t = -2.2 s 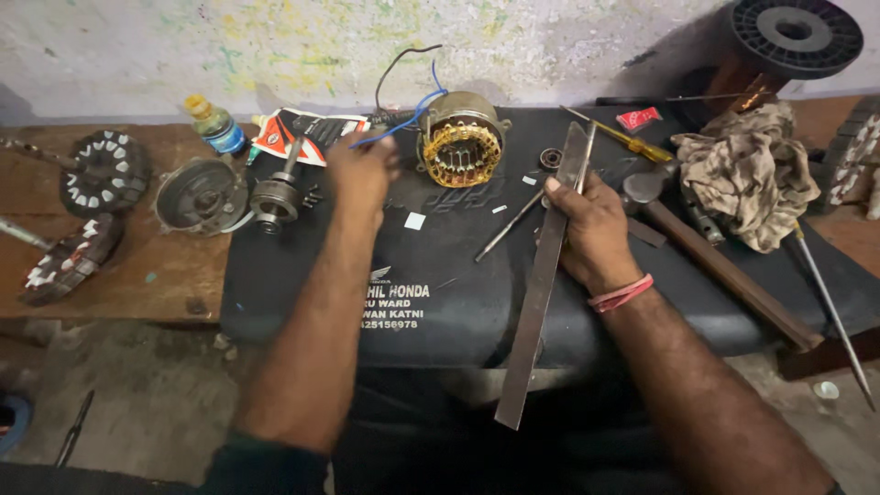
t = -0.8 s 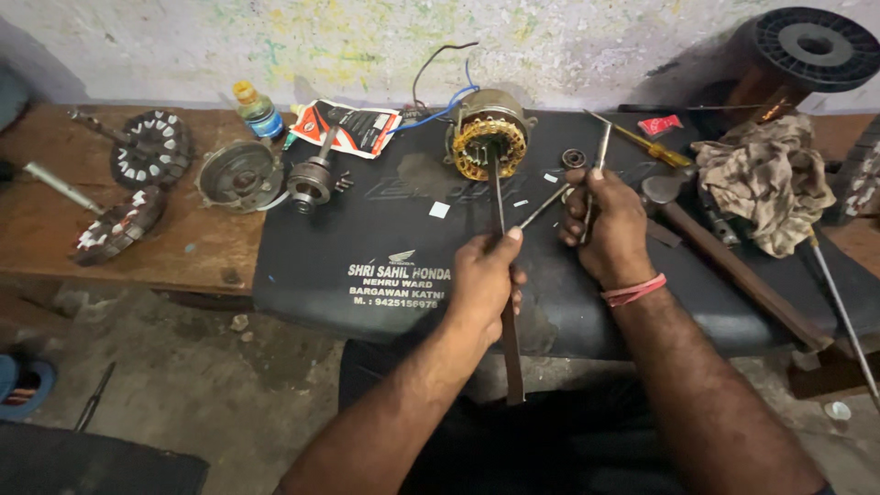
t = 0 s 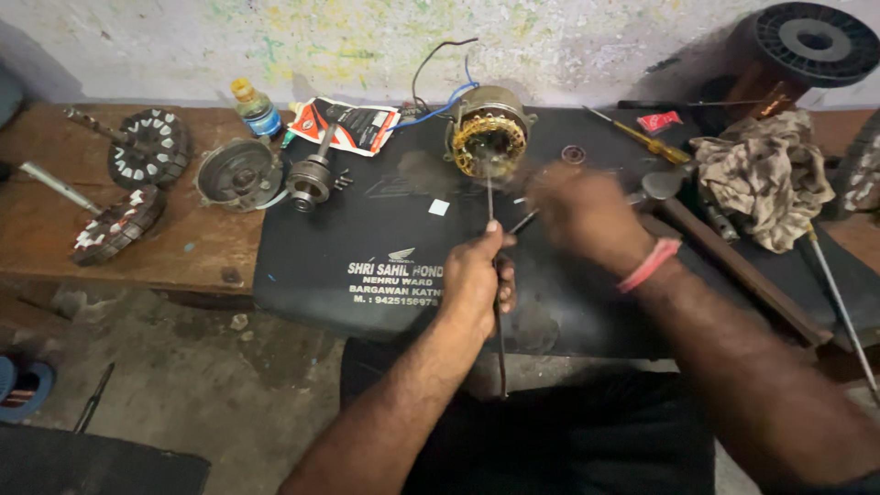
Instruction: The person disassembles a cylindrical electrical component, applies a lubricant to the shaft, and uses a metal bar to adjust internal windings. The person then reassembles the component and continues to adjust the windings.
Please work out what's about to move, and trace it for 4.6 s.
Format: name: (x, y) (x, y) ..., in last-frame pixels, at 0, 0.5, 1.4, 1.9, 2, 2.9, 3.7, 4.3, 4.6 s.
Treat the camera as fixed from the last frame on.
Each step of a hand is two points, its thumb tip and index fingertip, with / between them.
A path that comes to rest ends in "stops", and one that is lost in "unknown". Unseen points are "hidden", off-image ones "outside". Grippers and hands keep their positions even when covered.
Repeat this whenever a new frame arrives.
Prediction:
cylindrical motor stator with copper windings and wires: (490, 132) (490, 132) (490, 132) (490, 132) (490, 132) (492, 134) (532, 125) (501, 131) (513, 128)
long flat metal bar: (495, 268) (490, 263) (573, 232) (556, 241) (554, 238) (555, 238) (556, 239) (554, 241) (561, 233)
short round steel rod: (539, 195) (530, 154) (635, 146) (606, 153) (601, 150) (602, 149) (604, 148) (604, 150) (619, 141)
left hand: (494, 224)/(513, 243) (488, 221)/(512, 243) (512, 218)/(499, 185) (509, 200)/(501, 149) (504, 199)/(499, 148) (453, 173)/(463, 115) (503, 132)/(501, 93) (480, 87)/(472, 52) (512, 81)/(516, 76)
right hand: (542, 178)/(530, 145) (532, 189)/(518, 168) (602, 149)/(607, 137) (574, 157)/(583, 152) (573, 157)/(581, 153) (573, 156)/(582, 148) (575, 155)/(582, 146) (575, 154)/(583, 147) (587, 148)/(592, 136)

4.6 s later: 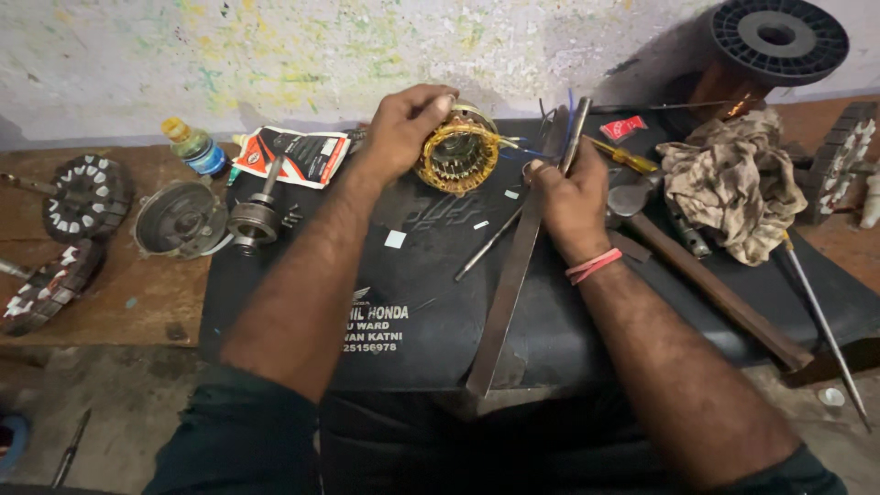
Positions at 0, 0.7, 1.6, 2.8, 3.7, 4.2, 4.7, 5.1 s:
cylindrical motor stator with copper windings and wires: (458, 148) (423, 162) (440, 143) stops
long flat metal bar: (518, 254) (517, 249) (517, 251) (458, 290) (464, 292) (464, 293) (461, 287) (461, 281)
short round steel rod: (569, 154) (574, 151) (550, 196) (524, 184) (505, 219) (513, 219) (527, 154) (483, 219)
left hand: (451, 99)/(458, 92) (412, 111)/(412, 120) (372, 107)/(377, 116) (473, 273)/(468, 283) (474, 268)/(475, 278) (477, 272)/(479, 274) (469, 267)/(471, 278) (465, 265)/(483, 272)
right hand: (537, 164)/(541, 150) (542, 159)/(552, 145) (534, 160)/(531, 153) (509, 183)/(512, 159) (504, 227)/(501, 205) (516, 234)/(513, 210) (515, 186)/(521, 155) (488, 228)/(476, 215)

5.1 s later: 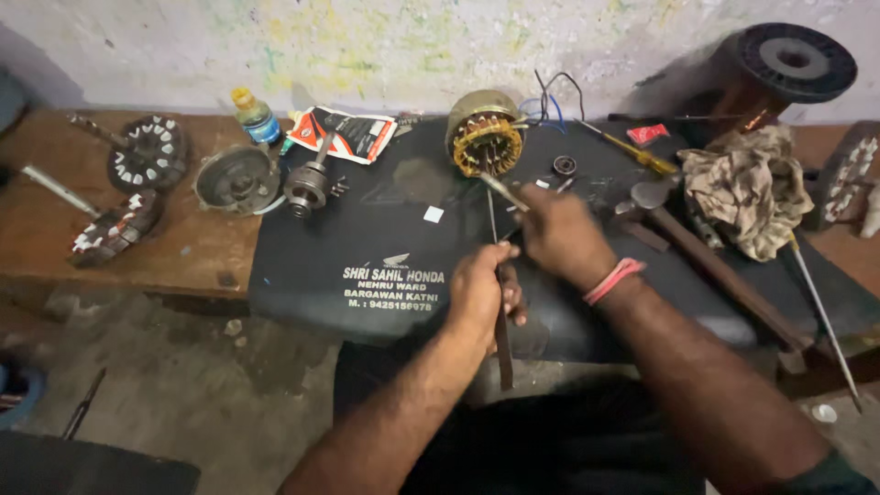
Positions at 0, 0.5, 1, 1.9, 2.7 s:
short round steel rod: (523, 205) (548, 192) (565, 115) (559, 143) (545, 149)
right hand: (526, 214)/(517, 200) (544, 204)/(549, 188) (550, 147)/(555, 132) (571, 158)/(565, 136) (552, 162)/(552, 141)

